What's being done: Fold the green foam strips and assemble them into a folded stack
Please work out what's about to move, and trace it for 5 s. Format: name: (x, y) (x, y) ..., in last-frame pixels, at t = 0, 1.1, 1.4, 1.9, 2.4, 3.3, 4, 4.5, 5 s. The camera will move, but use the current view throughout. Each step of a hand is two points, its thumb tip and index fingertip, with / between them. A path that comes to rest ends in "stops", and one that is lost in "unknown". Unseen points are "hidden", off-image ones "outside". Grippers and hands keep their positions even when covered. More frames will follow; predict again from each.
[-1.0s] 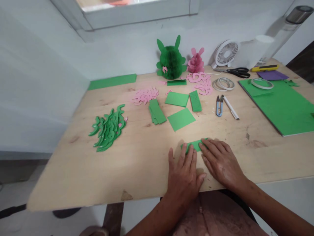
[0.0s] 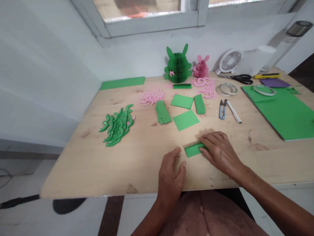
green folded foam strip: (195, 150) (207, 158) (208, 158) (210, 159) (213, 163) (211, 165) (208, 164) stops
left hand: (182, 163)/(181, 150) (199, 143)/(201, 146) (202, 141)/(202, 147) (204, 145)/(202, 150) (205, 148)/(204, 154) (200, 146)/(203, 151) (205, 149)/(202, 153) (202, 147)/(202, 152) (202, 149)/(201, 154)
right hand: (201, 147)/(198, 142) (204, 150)/(201, 156) (205, 149)/(203, 155) (208, 147)/(205, 150) stops

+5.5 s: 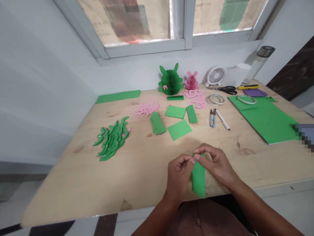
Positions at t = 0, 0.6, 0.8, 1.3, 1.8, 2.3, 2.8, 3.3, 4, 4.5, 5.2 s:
green folded foam strip: (199, 176) (202, 169) (203, 163) (202, 159) (190, 151) (189, 150) (187, 149) (188, 149) (188, 148) (189, 148) (182, 162)
left hand: (197, 159)/(198, 165) (199, 167)/(202, 173) (200, 174)/(203, 180) (193, 165)/(191, 159) (190, 154)/(190, 157) (189, 153)/(188, 155) (191, 153)/(190, 156) (195, 154)/(193, 156) (197, 155)/(196, 158) (195, 155)/(194, 158) (184, 175)/(188, 165)
right hand: (196, 155)/(196, 157) (198, 149)/(200, 154) (200, 144)/(202, 150) (200, 139)/(202, 144) (195, 154)/(195, 156) (197, 159)/(196, 163) (198, 160)/(198, 165) (198, 160)/(198, 165) (198, 159)/(198, 165) (199, 158)/(199, 165) (194, 159)/(197, 163)

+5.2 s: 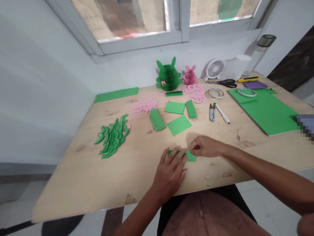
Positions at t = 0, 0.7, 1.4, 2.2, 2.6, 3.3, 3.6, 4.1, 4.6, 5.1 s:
green folded foam strip: (182, 156) (181, 142) (181, 142) (181, 142) (181, 142) (180, 144) (184, 142) (183, 142) (185, 146) (181, 144)
left hand: (185, 169)/(189, 159) (187, 166)/(185, 146) (187, 166)/(186, 147) (188, 167)/(187, 148) (188, 167)/(187, 148) (178, 167)/(173, 149) (183, 165)/(180, 148) (183, 165)/(180, 148) (179, 160)/(180, 152) (172, 156)/(174, 158)
right hand: (194, 153)/(197, 157) (191, 136)/(192, 140) (192, 131)/(191, 132) (200, 151)/(193, 146) (191, 158)/(187, 146) (191, 158)/(188, 147) (195, 157)/(193, 146) (182, 166)/(178, 146) (198, 152)/(193, 140) (202, 149)/(197, 140)

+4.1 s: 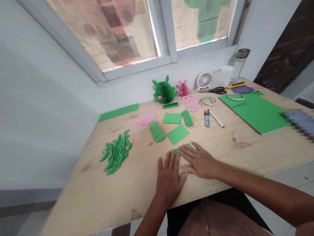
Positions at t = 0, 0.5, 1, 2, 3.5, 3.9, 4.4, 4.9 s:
green folded foam strip: (183, 149) (185, 153) (182, 152) (154, 128) stops
left hand: (185, 172)/(180, 155) (180, 167)/(181, 159) (173, 164)/(176, 166) (152, 136)/(151, 133) (174, 136)/(170, 132) (176, 136)/(172, 132) (176, 135)/(172, 131) (174, 139)/(172, 133)
right hand: (184, 173)/(178, 153) (197, 157)/(192, 146) (201, 153)/(195, 145) (203, 153)/(196, 145) (179, 136)/(179, 133) (183, 143)/(180, 137) (184, 144)/(181, 137) (185, 152)/(181, 141)

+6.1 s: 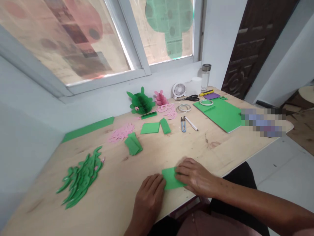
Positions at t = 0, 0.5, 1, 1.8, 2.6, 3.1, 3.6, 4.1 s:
left hand: (162, 188)/(168, 184) (164, 187)/(169, 185) (163, 188)/(167, 180) (188, 206)/(183, 182) (187, 205)/(180, 182) stops
right hand: (182, 186)/(176, 181) (185, 180)/(183, 179) (186, 179)/(189, 182) (188, 182)/(181, 173) (188, 183)/(181, 175) stops

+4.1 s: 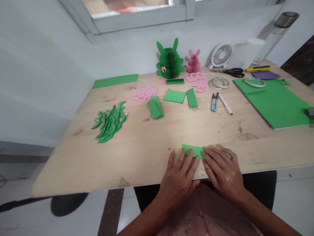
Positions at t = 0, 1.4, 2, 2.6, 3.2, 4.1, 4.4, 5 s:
left hand: (200, 181)/(199, 160) (200, 182)/(199, 160) (201, 182)/(199, 160) (200, 182)/(199, 160) (201, 181)/(200, 160) (201, 183)/(199, 160) (197, 183)/(194, 159) (187, 171)/(189, 155)

